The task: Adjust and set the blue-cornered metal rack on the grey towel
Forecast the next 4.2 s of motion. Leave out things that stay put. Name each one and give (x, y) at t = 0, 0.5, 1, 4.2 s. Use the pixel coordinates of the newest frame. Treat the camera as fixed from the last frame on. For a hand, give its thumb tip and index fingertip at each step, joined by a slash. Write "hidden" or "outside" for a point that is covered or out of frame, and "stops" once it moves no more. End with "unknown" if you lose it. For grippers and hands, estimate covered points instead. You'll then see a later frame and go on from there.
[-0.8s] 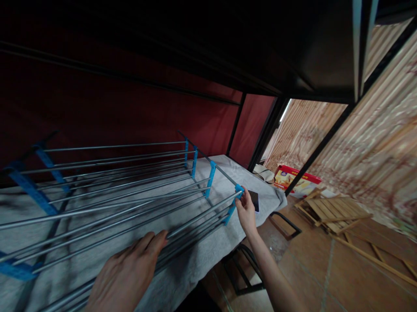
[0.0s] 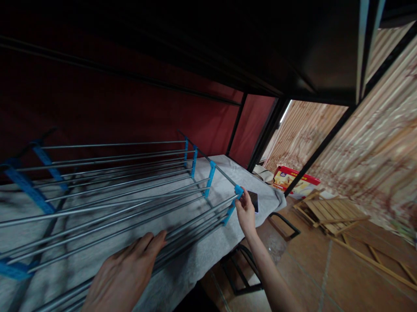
metal rack with blue corners: (141, 203) (139, 203) (135, 212) (125, 220)
left hand: (143, 254)/(165, 239) (144, 251)/(166, 238) (135, 270)/(144, 250) outside
right hand: (237, 200)/(241, 188) (235, 201)/(241, 187) (230, 209)/(228, 204) unknown

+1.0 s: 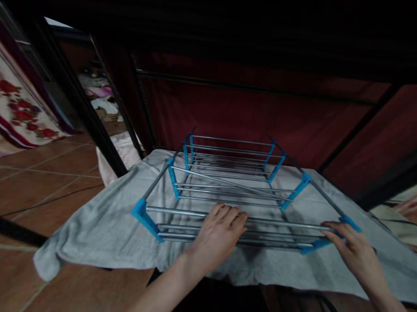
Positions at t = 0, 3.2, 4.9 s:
left hand: (242, 229)/(247, 220) (153, 196)/(159, 208) (157, 182)/(171, 199)

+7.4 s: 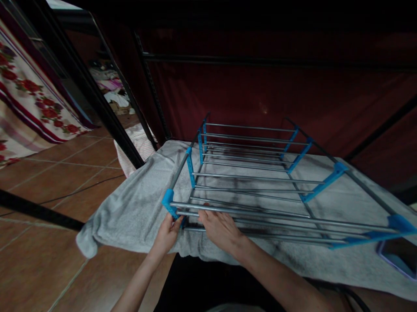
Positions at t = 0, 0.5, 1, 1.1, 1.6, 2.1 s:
metal rack with blue corners: (252, 184) (245, 180) (243, 178) (241, 178) (250, 183) (250, 183)
right hand: (201, 219)/(200, 218) (202, 230)/(197, 222) (221, 234)/(218, 228) (221, 233)/(217, 227) (222, 231)/(214, 224) (222, 230)/(214, 221)

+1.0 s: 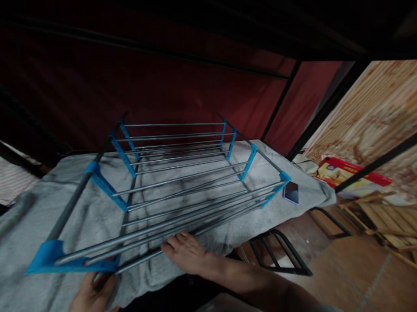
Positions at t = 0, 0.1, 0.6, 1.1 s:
metal rack with blue corners: (186, 180) (184, 181) (195, 184) (194, 183)

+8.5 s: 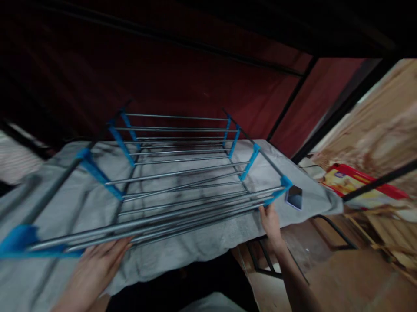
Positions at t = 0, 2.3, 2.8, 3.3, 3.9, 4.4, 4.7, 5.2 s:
metal rack with blue corners: (182, 175) (188, 182) (186, 182) (187, 183) (185, 182) (183, 178) (179, 176) (179, 176)
right hand: (260, 206)/(262, 202) (263, 208)/(267, 212) unknown

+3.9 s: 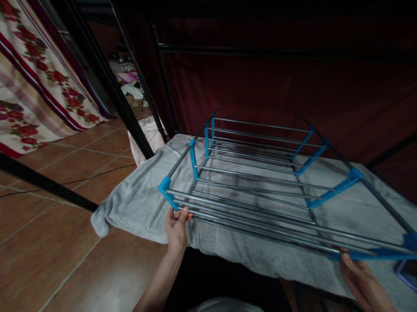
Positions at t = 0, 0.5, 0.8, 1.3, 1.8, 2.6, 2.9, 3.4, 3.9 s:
metal rack with blue corners: (251, 184) (252, 180) (245, 176) (244, 175) (244, 177) (251, 184) stops
right hand: (344, 258)/(341, 252) (349, 253)/(349, 253) (369, 258)/(356, 251) (367, 250)/(345, 241) (369, 251)/(350, 241) (254, 238)/(249, 231) (255, 240)/(251, 233) stops

